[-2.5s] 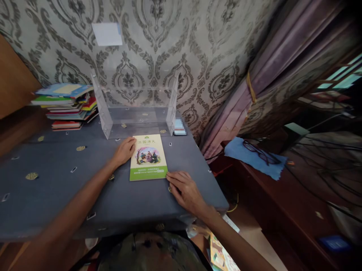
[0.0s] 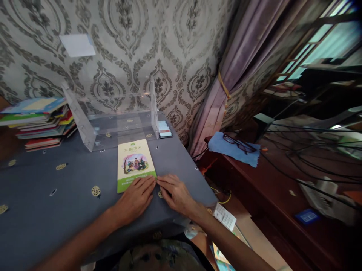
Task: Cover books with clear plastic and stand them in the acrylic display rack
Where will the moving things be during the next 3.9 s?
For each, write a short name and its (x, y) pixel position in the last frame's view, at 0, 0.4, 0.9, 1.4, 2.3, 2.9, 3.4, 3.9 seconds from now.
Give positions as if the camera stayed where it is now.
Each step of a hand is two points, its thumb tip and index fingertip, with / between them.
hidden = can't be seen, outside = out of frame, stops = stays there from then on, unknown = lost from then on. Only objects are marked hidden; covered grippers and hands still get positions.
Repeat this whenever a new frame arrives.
left hand: (152, 195)/(159, 183) (151, 194)/(158, 182) (152, 192)/(160, 180) (152, 191)/(159, 182) (151, 191)/(158, 184) (146, 188)/(154, 184) (128, 168)/(128, 159) (125, 162)/(123, 153)
right hand: (161, 187)/(153, 184) (161, 186)/(152, 181) (161, 184)/(152, 178) (157, 178)/(149, 175) (155, 179)/(149, 176) (155, 179)/(148, 172) (147, 167)/(144, 159) (143, 161)/(143, 153)

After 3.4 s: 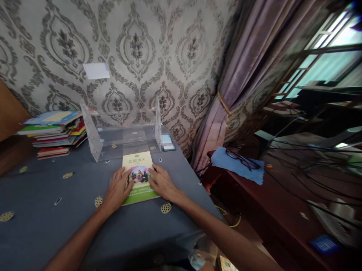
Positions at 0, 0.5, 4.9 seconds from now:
cream and green illustrated book: (140, 176) (138, 176) (142, 84)
left hand: (131, 179)/(132, 170) (128, 173)/(127, 164) (124, 94)/(121, 86)
right hand: (149, 180)/(147, 171) (146, 173)/(146, 165) unknown

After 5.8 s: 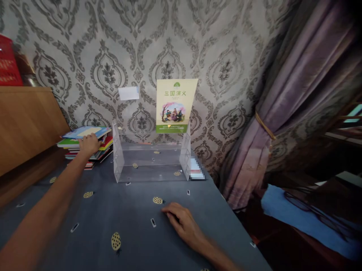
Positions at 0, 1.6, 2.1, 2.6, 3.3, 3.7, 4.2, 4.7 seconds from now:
blue book with cream text panel: (88, 132) hidden hidden (92, 238) (135, 233) (150, 229) stops
right hand: (167, 213)/(161, 213) (166, 214)/(158, 214) (166, 215)/(158, 215) (166, 216)/(158, 215) (163, 218)/(158, 207) (163, 219)/(159, 206) (161, 217)/(156, 206) (155, 210)/(151, 197)

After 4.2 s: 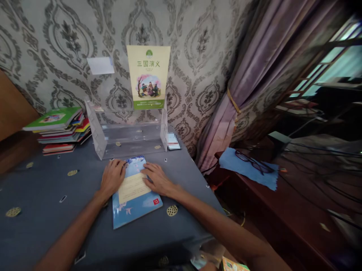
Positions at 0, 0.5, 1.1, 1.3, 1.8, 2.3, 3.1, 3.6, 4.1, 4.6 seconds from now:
left hand: (123, 166)/(126, 163) (112, 164)/(118, 159) (117, 167)/(123, 162) (117, 167)/(123, 163) (118, 167)/(123, 164) (121, 168)/(124, 165) (140, 163)/(146, 159) (141, 166)/(150, 163) (146, 179)/(155, 176) (155, 216)/(158, 191)
right hand: (143, 179)/(139, 172) (138, 176)/(135, 167) (119, 172)/(117, 165) (123, 172)/(122, 163) (141, 169)/(139, 161) (145, 161)/(140, 157) (148, 155)/(143, 153) stops

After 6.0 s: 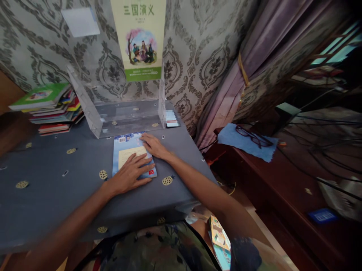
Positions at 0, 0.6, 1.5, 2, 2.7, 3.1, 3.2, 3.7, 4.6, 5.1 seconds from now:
blue book with cream text panel: (133, 158) (130, 159) (127, 160) (127, 160) (126, 160) (127, 161) (127, 160) (126, 160) (130, 154) (130, 155)
left hand: (150, 179)/(155, 167) (142, 183)/(151, 173) (149, 143)/(145, 141) (146, 139)/(142, 142) (142, 138)/(141, 143) (143, 138)/(141, 142) (144, 138)/(142, 142) (149, 142)/(144, 142) (142, 176)/(145, 162) (142, 174)/(142, 169)
right hand: (144, 143)/(138, 139) (144, 143)/(141, 140) (153, 129)/(148, 127) (153, 129)/(149, 127) (153, 127)/(149, 126) (154, 127)/(149, 125) (153, 128)/(147, 126) (148, 135)/(144, 134) (143, 137)/(141, 134) (143, 142)/(140, 138)

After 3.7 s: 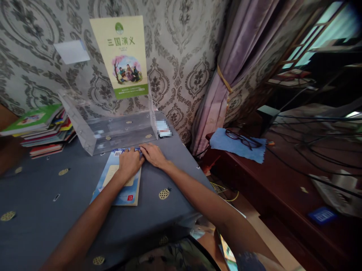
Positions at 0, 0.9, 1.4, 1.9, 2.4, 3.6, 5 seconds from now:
blue book with cream text panel: (120, 176) (124, 170) (123, 170) (123, 171) (123, 170) (125, 171) (126, 171)
left hand: (143, 155)/(138, 155) (137, 192)/(140, 176) (137, 190)/(137, 184) (135, 187)/(137, 184) (134, 191)/(137, 183) (108, 159)/(113, 153) (110, 158)/(113, 153)
right hand: (141, 148)/(137, 147) (136, 150)/(135, 147) (137, 156)/(134, 152) (139, 171)/(135, 165) (138, 191)/(136, 169) (139, 189)/(137, 169) (132, 155)/(131, 148)

